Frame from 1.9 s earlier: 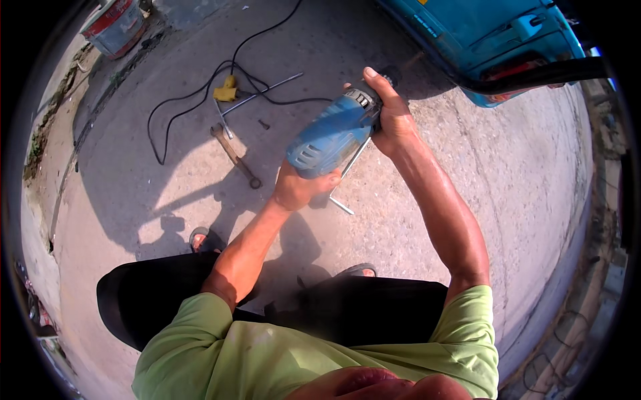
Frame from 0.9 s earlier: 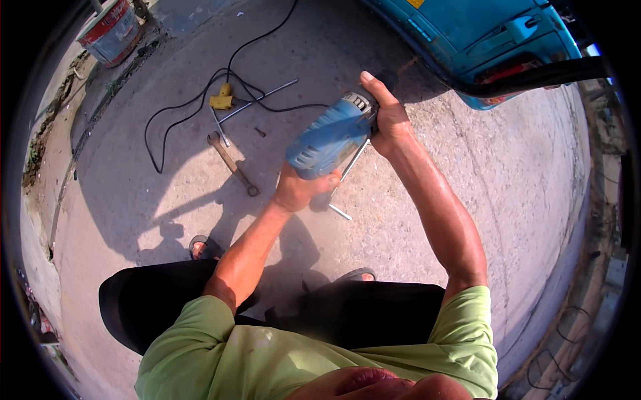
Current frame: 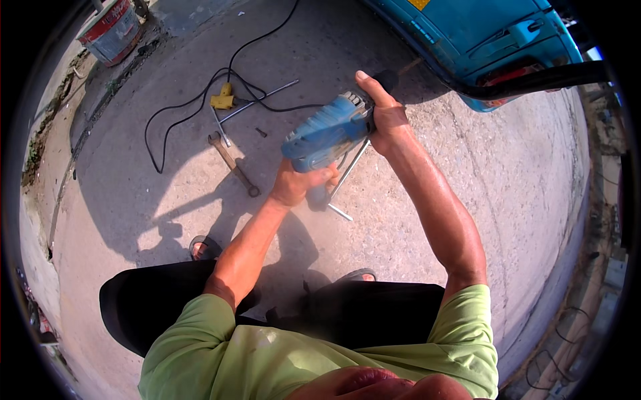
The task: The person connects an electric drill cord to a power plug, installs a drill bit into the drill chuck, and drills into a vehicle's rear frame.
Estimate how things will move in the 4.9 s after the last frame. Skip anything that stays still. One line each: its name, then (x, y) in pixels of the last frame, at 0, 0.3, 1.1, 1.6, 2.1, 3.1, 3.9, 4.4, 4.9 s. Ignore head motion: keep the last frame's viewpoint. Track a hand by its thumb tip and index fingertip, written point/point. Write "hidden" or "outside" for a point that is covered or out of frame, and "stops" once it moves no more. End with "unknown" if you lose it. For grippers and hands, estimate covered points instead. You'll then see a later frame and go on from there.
left hand: (327, 172)/(335, 161) (328, 171)/(333, 157) (326, 169)/(335, 149) (330, 178)/(338, 151) (325, 185)/(335, 164) (325, 180)/(334, 154) (325, 181)/(338, 154) (323, 179)/(335, 152) (321, 175)/(340, 165)
right hand: (358, 75)/(351, 86) (356, 75)/(350, 86) (353, 79)/(353, 90) (353, 84)/(354, 92) (384, 81)/(378, 94) outside outside unknown

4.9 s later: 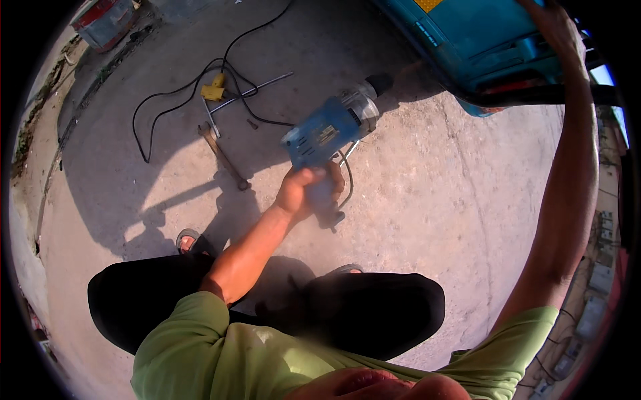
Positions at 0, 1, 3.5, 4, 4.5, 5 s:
blue corded electric drill: (330, 130) (334, 132) (336, 131) (350, 129) (354, 123) (344, 121)
left hand: (317, 171)/(336, 162) (321, 174)/(337, 166) (339, 184)/(343, 164) (345, 176)/(350, 164) (348, 172)/(354, 159) (340, 171)/(346, 160)

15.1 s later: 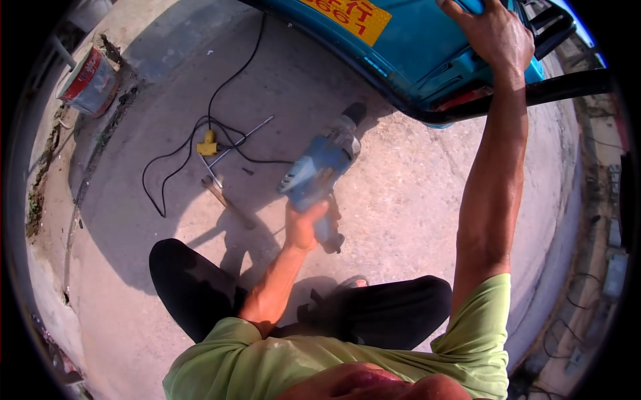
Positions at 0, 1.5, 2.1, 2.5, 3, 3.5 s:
blue corded electric drill: (324, 165) (343, 149) (331, 162) (305, 171) (215, 182) (181, 205)
left hand: (324, 203)/(328, 190) (343, 185)/(349, 175) (333, 187)/(347, 186) (293, 199)/(312, 197) (200, 206)/(213, 204) (171, 231)/(182, 228)
right hand: (451, 3)/(485, 6) (446, 6)/(484, 0) (436, 3)/outside (455, 5)/(485, 8) (457, 6)/(490, 7) unknown

